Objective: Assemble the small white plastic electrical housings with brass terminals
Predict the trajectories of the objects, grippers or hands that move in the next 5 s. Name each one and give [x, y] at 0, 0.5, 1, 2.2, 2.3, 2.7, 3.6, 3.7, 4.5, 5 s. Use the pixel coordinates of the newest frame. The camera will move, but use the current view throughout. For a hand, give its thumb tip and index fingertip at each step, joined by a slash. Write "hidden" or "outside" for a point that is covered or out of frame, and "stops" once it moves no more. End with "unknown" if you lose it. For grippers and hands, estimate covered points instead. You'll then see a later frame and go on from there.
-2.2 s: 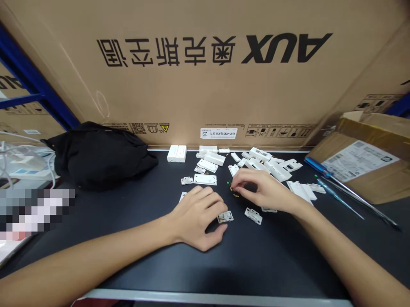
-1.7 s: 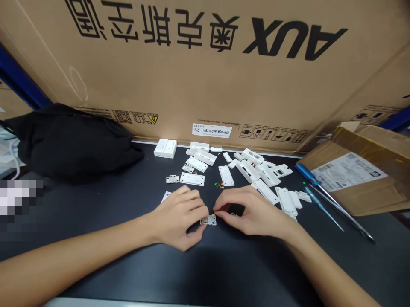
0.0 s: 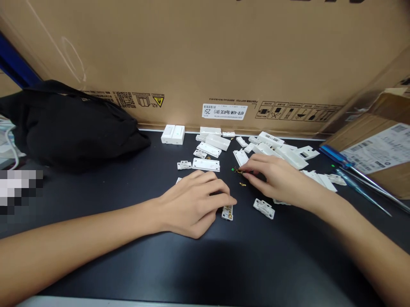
flat white plate with holes: [179, 181] [179, 181] [179, 181] hidden hidden hidden [210, 185] hidden hidden hidden
small brass terminal: [243, 184] hidden hidden [227, 188] [227, 189] [228, 190] [222, 201] [222, 201] [224, 201] [223, 204]
left hand: [218, 205]/[232, 204] [220, 211]/[222, 210] [225, 219]/[224, 212] [225, 192]/[222, 193] [224, 192]/[221, 193] [224, 194]/[223, 195] [208, 191]/[215, 186] [212, 194]/[220, 187] [222, 197]/[218, 197] [221, 198]/[217, 198]
right hand: [246, 172]/[240, 175] [245, 182]/[238, 186] [248, 187]/[239, 184] [231, 191]/[229, 192] [232, 190]/[229, 190] [233, 190]/[229, 191] [234, 208]/[230, 210] [234, 211]/[232, 215] [232, 200]/[231, 206] [229, 203]/[227, 208]

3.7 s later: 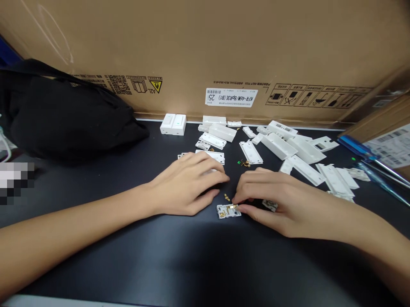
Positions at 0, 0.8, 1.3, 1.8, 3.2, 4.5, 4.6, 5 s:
small brass terminal: [227, 198] [230, 197] [228, 200] hidden [230, 196] hidden hidden [233, 205]
left hand: [216, 189]/[224, 182] [228, 193]/[222, 193] [226, 194]/[222, 194] [230, 218]/[222, 203] [224, 192]/[224, 194] [221, 193]/[222, 195] [224, 197]/[223, 197] [228, 227]/[223, 218]
right hand: [241, 209]/[238, 214] [240, 197]/[238, 204] [235, 200]/[233, 205] [237, 197]/[237, 206] [240, 190]/[240, 197] [237, 194]/[232, 200] [239, 195]/[236, 203] [250, 203]/[250, 214]

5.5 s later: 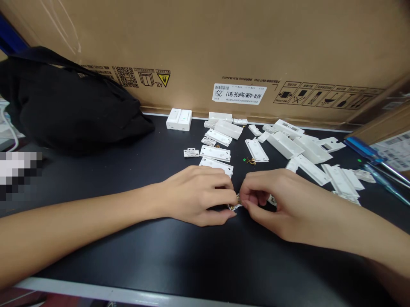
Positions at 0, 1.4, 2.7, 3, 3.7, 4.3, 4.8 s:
left hand: [235, 212]/[229, 205] [236, 208]/[228, 203] [231, 204]/[233, 202] [230, 204]/[233, 203] [232, 204]/[234, 203] [233, 204]/[237, 203] [229, 200]/[235, 200]
right hand: [253, 204]/[259, 215] [249, 202]/[259, 212] [256, 203]/[248, 209] [260, 204]/[245, 212] [264, 204]/[247, 214] [259, 203]/[243, 212] [257, 203]/[243, 210]

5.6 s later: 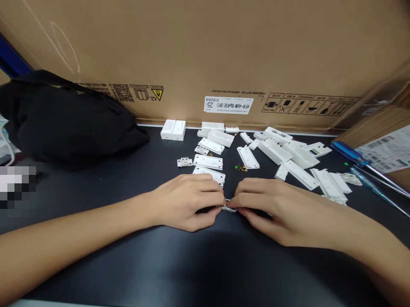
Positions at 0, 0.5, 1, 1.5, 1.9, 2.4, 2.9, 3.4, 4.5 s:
right hand: [243, 210]/[231, 217] [245, 209]/[232, 217] [247, 209]/[233, 216] [263, 184]/[250, 185] [262, 184]/[250, 186] [259, 186]/[251, 190] [247, 211]/[237, 217] [249, 211]/[240, 219] [249, 211]/[240, 219]

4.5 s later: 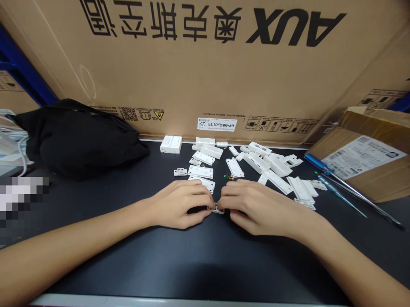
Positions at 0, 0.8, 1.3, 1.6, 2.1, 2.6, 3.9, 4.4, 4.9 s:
long white plastic cover: [256, 163] [256, 163] [256, 163] [255, 162] [255, 162] [255, 160] [255, 151] [257, 163] [260, 164]
left hand: [209, 212]/[213, 211] [209, 212]/[211, 206] [200, 191]/[202, 190] [195, 184]/[202, 181] [180, 173]/[181, 170] [180, 168]/[183, 167] [180, 162]/[179, 165] [190, 177]/[190, 178] [193, 182]/[197, 183]
right hand: [233, 210]/[226, 218] [246, 184]/[238, 188] [261, 165]/[261, 168] [258, 169]/[261, 174] [260, 167]/[262, 172] [258, 166]/[262, 172] [257, 156]/[264, 163] [257, 167]/[262, 173] [272, 206]/[266, 195]

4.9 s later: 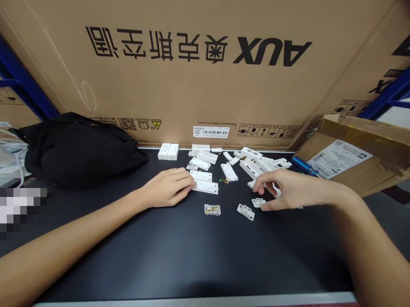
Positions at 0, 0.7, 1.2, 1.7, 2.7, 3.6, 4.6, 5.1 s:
small white housing half: [245, 212] [245, 212] [245, 212] [245, 212] [224, 205] [217, 199] [217, 201] [212, 201]
small white housing half: [259, 203] [250, 194] [250, 194] hidden hidden hidden hidden hidden
left hand: [190, 187]/[194, 188] [190, 186]/[193, 187] [190, 185]/[193, 187] [189, 185]/[192, 187] [224, 220]/[223, 202] [216, 205]/[213, 200] [211, 215]/[211, 195] [205, 219]/[204, 200]
right hand: [263, 206]/[258, 196] [253, 198]/[252, 196] [252, 200]/[250, 194] [251, 221]/[250, 208] [233, 210]/[226, 205] [219, 200]/[220, 200] [220, 205]/[224, 203] [219, 204]/[219, 205]

